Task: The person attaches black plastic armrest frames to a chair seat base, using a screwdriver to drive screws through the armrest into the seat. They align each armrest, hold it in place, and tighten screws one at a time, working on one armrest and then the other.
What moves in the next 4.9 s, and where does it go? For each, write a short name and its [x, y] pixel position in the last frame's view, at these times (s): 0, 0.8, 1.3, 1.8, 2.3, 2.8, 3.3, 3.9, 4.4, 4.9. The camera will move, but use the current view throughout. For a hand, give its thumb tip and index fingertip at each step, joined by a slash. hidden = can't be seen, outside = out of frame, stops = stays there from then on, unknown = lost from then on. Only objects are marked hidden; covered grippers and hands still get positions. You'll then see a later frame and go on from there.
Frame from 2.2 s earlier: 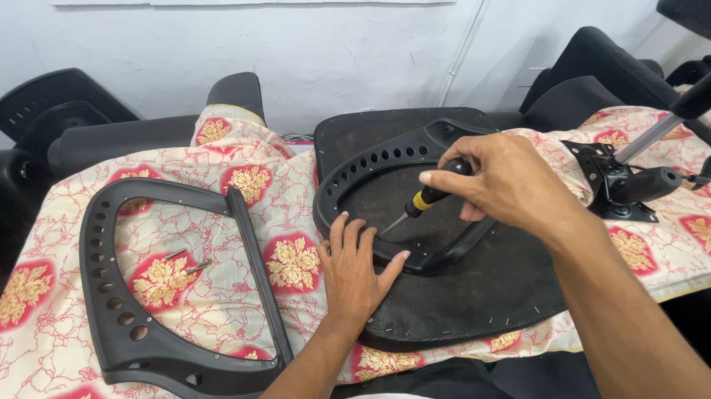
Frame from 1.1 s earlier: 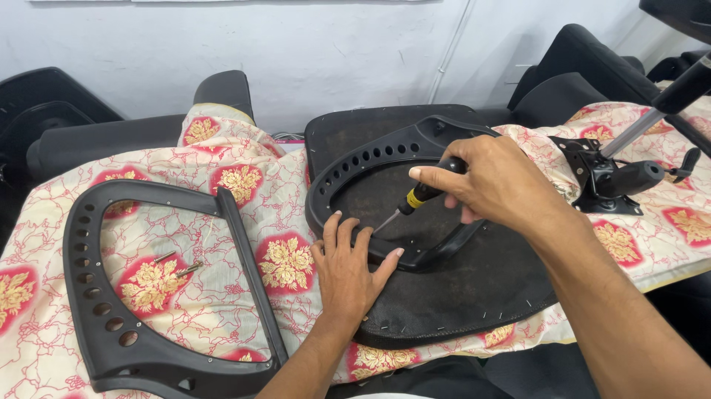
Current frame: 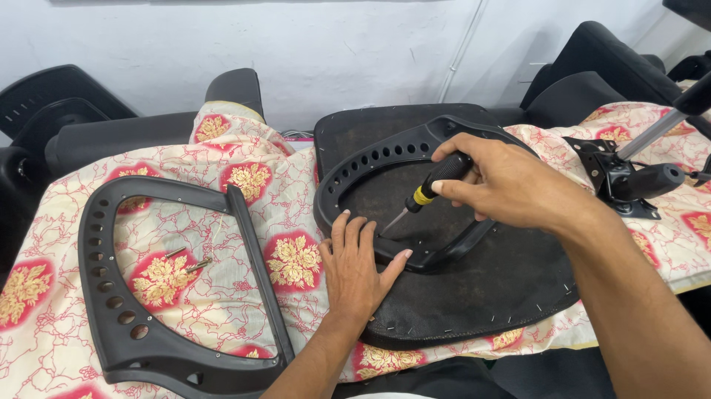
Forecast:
black and yellow screwdriver: [422, 196] [424, 199] [424, 196] [418, 196] [418, 193] [415, 194] [407, 191] [403, 187] [410, 190] [417, 188]
left hand: [408, 257]/[371, 226] [412, 258]/[362, 214] [411, 256]/[376, 232] [413, 257]/[377, 232] [412, 257]/[375, 227] [412, 262]/[363, 224] [412, 259]/[368, 226] stops
right hand: [423, 184]/[431, 163] [434, 174]/[468, 188] [432, 176]/[467, 179] [428, 174]/[462, 182] [430, 173]/[441, 154] [425, 174]/[442, 165] [417, 171]/[430, 147] [401, 154]/[443, 161] [405, 171]/[431, 170] [412, 160]/[433, 164]

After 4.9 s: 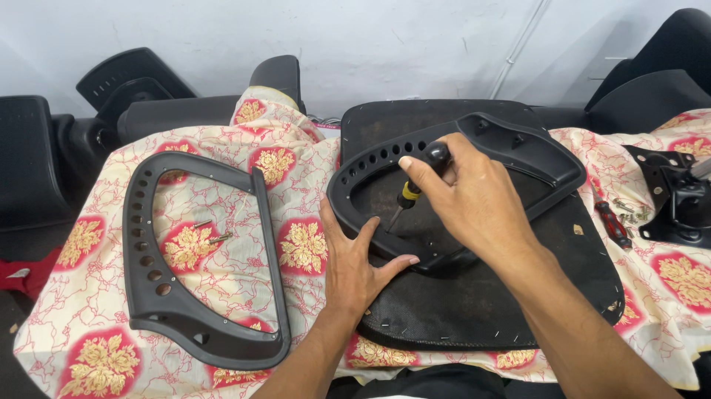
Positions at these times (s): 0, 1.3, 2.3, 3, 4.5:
black and yellow screwdriver: [411, 191] [442, 214] [413, 299] [372, 318] outside
left hand: [416, 262]/[376, 220] [412, 268]/[363, 219] [395, 286]/[370, 253] [350, 309]/[329, 286] outside
right hand: [405, 162]/[431, 167] [423, 225]/[424, 206] [398, 336]/[397, 321] [364, 340]/[380, 292] outside

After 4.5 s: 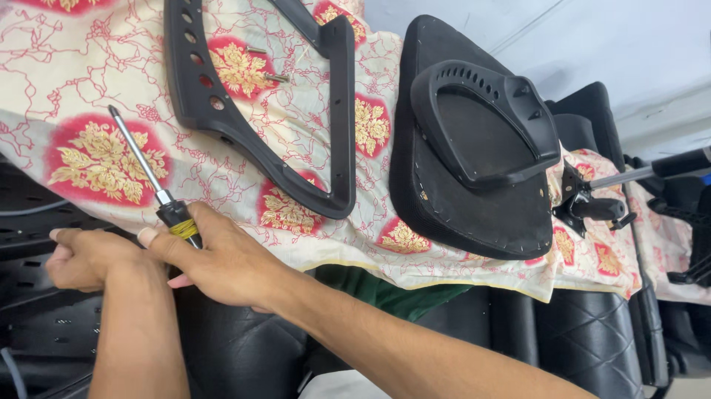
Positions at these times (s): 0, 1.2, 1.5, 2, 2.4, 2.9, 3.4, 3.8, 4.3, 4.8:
black and yellow screwdriver: [178, 222] [115, 258] [99, 233] [101, 143] [276, 77] [607, 193] [590, 209] [579, 193] [626, 166] [667, 198]
black plastic armrest with holes: hidden hidden hidden outside outside outside [516, 102] [476, 118] [501, 109] [494, 127]
left hand: [52, 232]/[83, 230] [82, 253]/[90, 253] [67, 262]/[77, 259] outside outside [412, 12]/outside [459, 121]/[454, 98] [463, 146]/[453, 136] [467, 140]/[467, 132] [460, 149]/[456, 140]
right hand: [148, 232]/[165, 232] [74, 275]/[104, 274] [56, 250]/[82, 247] [42, 145]/[56, 163] [247, 49]/[212, 61] [622, 147]/[575, 165] [576, 181]/[576, 195] [569, 189]/[563, 203] [662, 149]/[681, 157] outside

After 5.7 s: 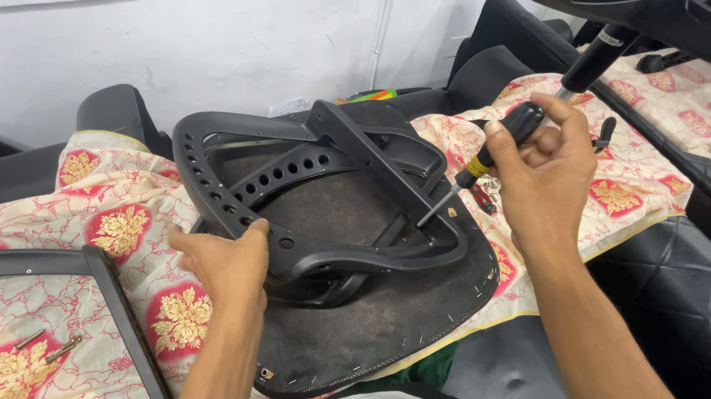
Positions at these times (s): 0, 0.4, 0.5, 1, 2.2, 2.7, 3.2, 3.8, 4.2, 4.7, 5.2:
black and yellow screwdriver: [478, 166] [465, 186] [469, 189] [482, 189] [478, 191] [469, 192] [473, 195] [482, 196] stops
left hand: [257, 219]/[188, 221] [372, 218]/[354, 197] [398, 240]/[382, 218] [408, 251]/[399, 241] [418, 242]/[411, 241] [416, 245]/[411, 246] [412, 245]/[412, 246] [414, 244]/[411, 246] stops
right hand: [493, 129]/[528, 102] [477, 155]/[511, 120] [480, 158]/[516, 120] [493, 160]/[531, 121] [488, 153]/[518, 124] [484, 162]/[486, 128] [496, 158]/[500, 133] [509, 153]/[518, 131] [514, 153]/[528, 129] [509, 153]/[525, 126] [526, 153]/[533, 130]

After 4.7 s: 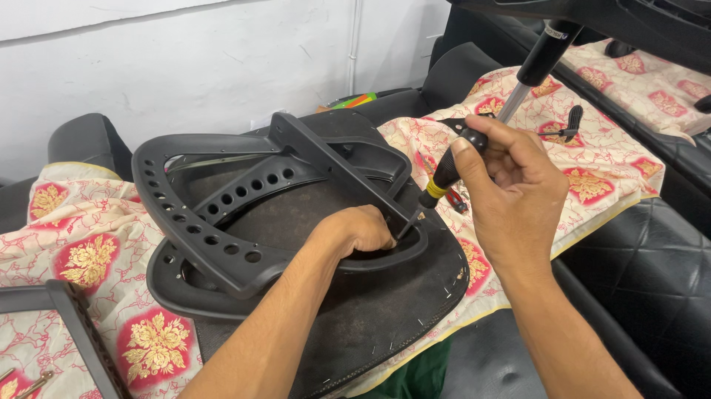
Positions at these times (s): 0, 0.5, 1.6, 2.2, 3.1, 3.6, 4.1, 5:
black and yellow screwdriver: [435, 190] [437, 192] [435, 189] [439, 193] [440, 186] [443, 183] [452, 175] [480, 175]
left hand: [392, 244]/[385, 242] [394, 243]/[385, 241] [394, 243]/[390, 239] [394, 239]/[387, 236] [393, 239]/[390, 238] [397, 238]/[404, 233] [392, 240]/[389, 235] [398, 234]/[390, 226]
right hand: [457, 148]/[470, 119] [470, 146]/[475, 123] [469, 146]/[477, 121] [467, 149]/[472, 123] [465, 145]/[484, 112] [469, 147]/[487, 109] [480, 136]/[497, 100] [527, 135]/[548, 104]

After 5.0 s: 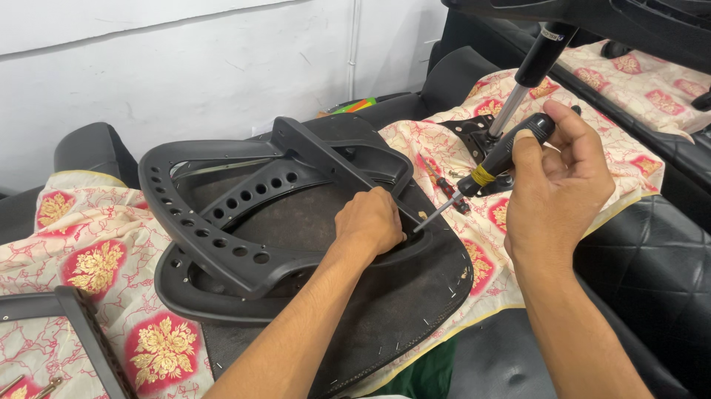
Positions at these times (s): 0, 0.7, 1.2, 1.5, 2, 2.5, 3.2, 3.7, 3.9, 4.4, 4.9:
black and yellow screwdriver: [481, 176] [477, 182] [477, 181] [478, 181] [482, 179] [495, 176] [460, 224] [454, 236] [450, 248] [435, 276] [350, 293]
black plastic armrest with holes: [283, 207] [285, 207] [289, 207] [287, 206] [289, 209] [289, 205] [299, 199] [299, 199] [299, 199] [289, 200] [116, 218]
small silver screw: hidden hidden hidden hidden hidden [413, 220] [413, 158] [409, 170] hidden hidden hidden
left hand: [402, 237]/[394, 229] [394, 235]/[398, 231] [403, 237]/[400, 230] [403, 234]/[399, 228] [406, 236]/[395, 227] [405, 216]/[390, 219] [408, 146]/[407, 162] [402, 164]/[403, 178] [307, 172]/[292, 175] [261, 232]/[258, 224] [60, 288]/[82, 256]
right hand: [525, 136]/[546, 106] [519, 143]/[539, 114] [519, 143]/[538, 115] [521, 143]/[540, 116] [525, 142]/[546, 116] [551, 138]/[583, 106] [424, 156]/[425, 154] [415, 169]/[414, 171] [405, 187]/[403, 190] [386, 213]/[383, 216] [296, 215]/[304, 212]

